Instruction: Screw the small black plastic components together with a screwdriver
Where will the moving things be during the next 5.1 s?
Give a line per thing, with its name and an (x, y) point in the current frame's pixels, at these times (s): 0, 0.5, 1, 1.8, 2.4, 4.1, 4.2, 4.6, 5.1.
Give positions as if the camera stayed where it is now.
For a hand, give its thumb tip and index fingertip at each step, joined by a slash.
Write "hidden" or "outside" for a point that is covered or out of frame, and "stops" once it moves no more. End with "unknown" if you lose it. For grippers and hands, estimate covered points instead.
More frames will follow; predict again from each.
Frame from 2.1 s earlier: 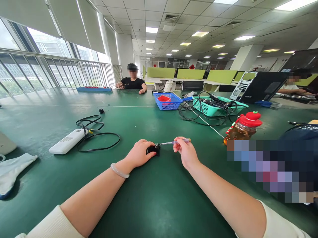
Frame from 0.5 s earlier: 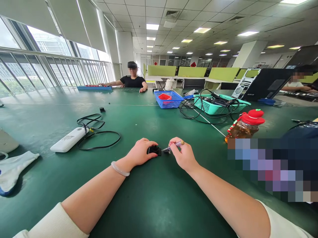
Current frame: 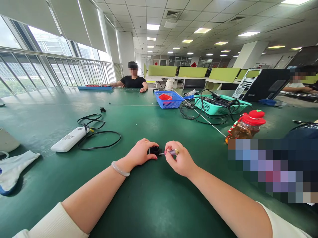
slim silver screwdriver: (169, 153) (166, 159) (169, 153) (168, 151) hidden hidden (182, 145) stops
black plastic housing: (155, 151) (154, 151) (155, 152) (155, 152) (154, 151) (153, 153) (153, 154) (118, 172) (82, 169)
small black insert with metal contacts: (167, 151) (167, 151) (167, 151) (167, 151) (167, 151) (163, 156) (162, 157) (123, 173) hidden
flat black plastic cover: hidden hidden hidden (154, 150) (150, 141) (144, 148) (139, 148) (116, 151) (81, 156)
left hand: (157, 157)/(158, 147) (158, 158)/(159, 147) (158, 157)/(159, 148) (158, 155)/(160, 147) (149, 144)/(154, 140) (165, 158)/(165, 154) (164, 158)/(164, 155) (120, 173)/(126, 169) (83, 157)/(90, 152)
right hand: (167, 151)/(166, 152) (165, 159)/(164, 160) (168, 154)/(167, 157) (165, 150)/(165, 154) unknown

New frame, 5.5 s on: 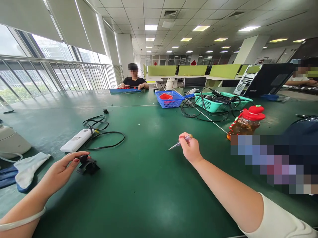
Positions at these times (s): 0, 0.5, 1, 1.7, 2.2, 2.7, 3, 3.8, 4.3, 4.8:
slim silver screwdriver: (180, 143) (180, 143) (180, 143) (180, 143) (180, 143) (179, 144) (173, 141) (169, 156) (169, 158) (167, 161)
black plastic housing: (89, 167) (91, 169) (91, 166) (94, 169) (93, 169) (124, 164) (156, 148) stops
flat black plastic cover: (83, 159) (88, 164) (86, 165) (92, 164) (92, 167) (124, 162) hidden hidden hidden hidden
left hand: (83, 156)/(88, 154) (88, 163)/(95, 162) (92, 170)/(94, 155) (97, 165)/(99, 157) (98, 171)/(101, 160) (125, 166)/(131, 160) (159, 150)/(164, 145) (159, 149)/(159, 142) stops
right hand: (181, 136)/(180, 142) (180, 137)/(180, 143) (180, 137)/(179, 143) (180, 136)/(180, 142) (180, 137)/(180, 143) (177, 139)/(176, 145) (172, 142)/(168, 143) (166, 156)/(166, 160) (164, 157)/(165, 160) (163, 161)/(165, 162)

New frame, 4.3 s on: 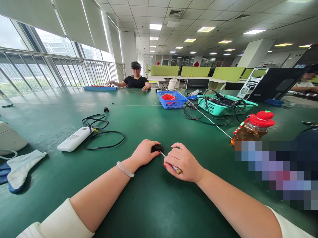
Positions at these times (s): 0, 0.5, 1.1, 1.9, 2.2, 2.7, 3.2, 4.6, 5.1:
slim silver screwdriver: (170, 163) (168, 166) (170, 162) (174, 152) (171, 161) (169, 161) (171, 154) (175, 154) (175, 155)
right hand: (166, 162)/(166, 165) (163, 165)/(166, 167) (165, 161)/(166, 165) (168, 151)/(170, 155) (166, 161)/(167, 164) (165, 161)/(165, 164) (168, 152)/(167, 155) (170, 149)/(173, 159) (169, 151)/(173, 161)

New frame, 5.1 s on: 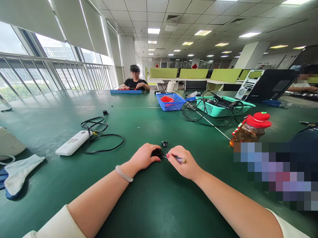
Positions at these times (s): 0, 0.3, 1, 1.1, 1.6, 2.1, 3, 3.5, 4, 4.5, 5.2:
slim silver screwdriver: (174, 158) (172, 161) (168, 163) (169, 163) (173, 160) (174, 157) (173, 148) (177, 149) (181, 150) stops
black plastic housing: (157, 154) (157, 154) (158, 156) (158, 155) (158, 156) (158, 151) (159, 154) (151, 148) (141, 151) (139, 151) (96, 167)
small black insert with metal contacts: (164, 143) (164, 143) (164, 143) (164, 143) (164, 143) (164, 143) (164, 144) (164, 149) (161, 153) (161, 152) hidden
left hand: (159, 159)/(160, 149) (160, 159)/(161, 148) (160, 160)/(163, 151) (160, 160)/(163, 151) (162, 159)/(163, 151) (161, 152)/(163, 143) (162, 159)/(165, 148) (154, 149)/(154, 143) (168, 159)/(165, 148) (163, 152)/(164, 149) (104, 167)/(107, 161)
right hand: (167, 154)/(172, 164) (167, 158)/(169, 165) (163, 162)/(165, 168) (164, 161)/(166, 167) (167, 156)/(169, 164) (169, 154)/(170, 160) (171, 151)/(168, 149) (175, 147)/(174, 152) (182, 144)/(179, 151) (179, 145)/(177, 152) (179, 146)/(178, 153)

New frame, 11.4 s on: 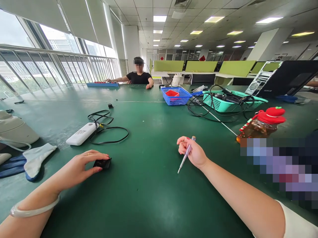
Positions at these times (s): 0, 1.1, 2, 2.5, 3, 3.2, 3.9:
slim silver screwdriver: (187, 154) (184, 153) (177, 159) (171, 167) stops
black plastic housing: (103, 164) (143, 173) (159, 147) stops
left hand: (103, 168)/(109, 158) (142, 175)/(149, 165) (162, 152)/(163, 142) stops
right hand: (184, 138)/(179, 146) (183, 136)/(177, 146) (171, 161)/(172, 164) (166, 168)/(170, 171) (166, 168)/(170, 171) (165, 168)/(170, 171) (166, 165)/(170, 169)

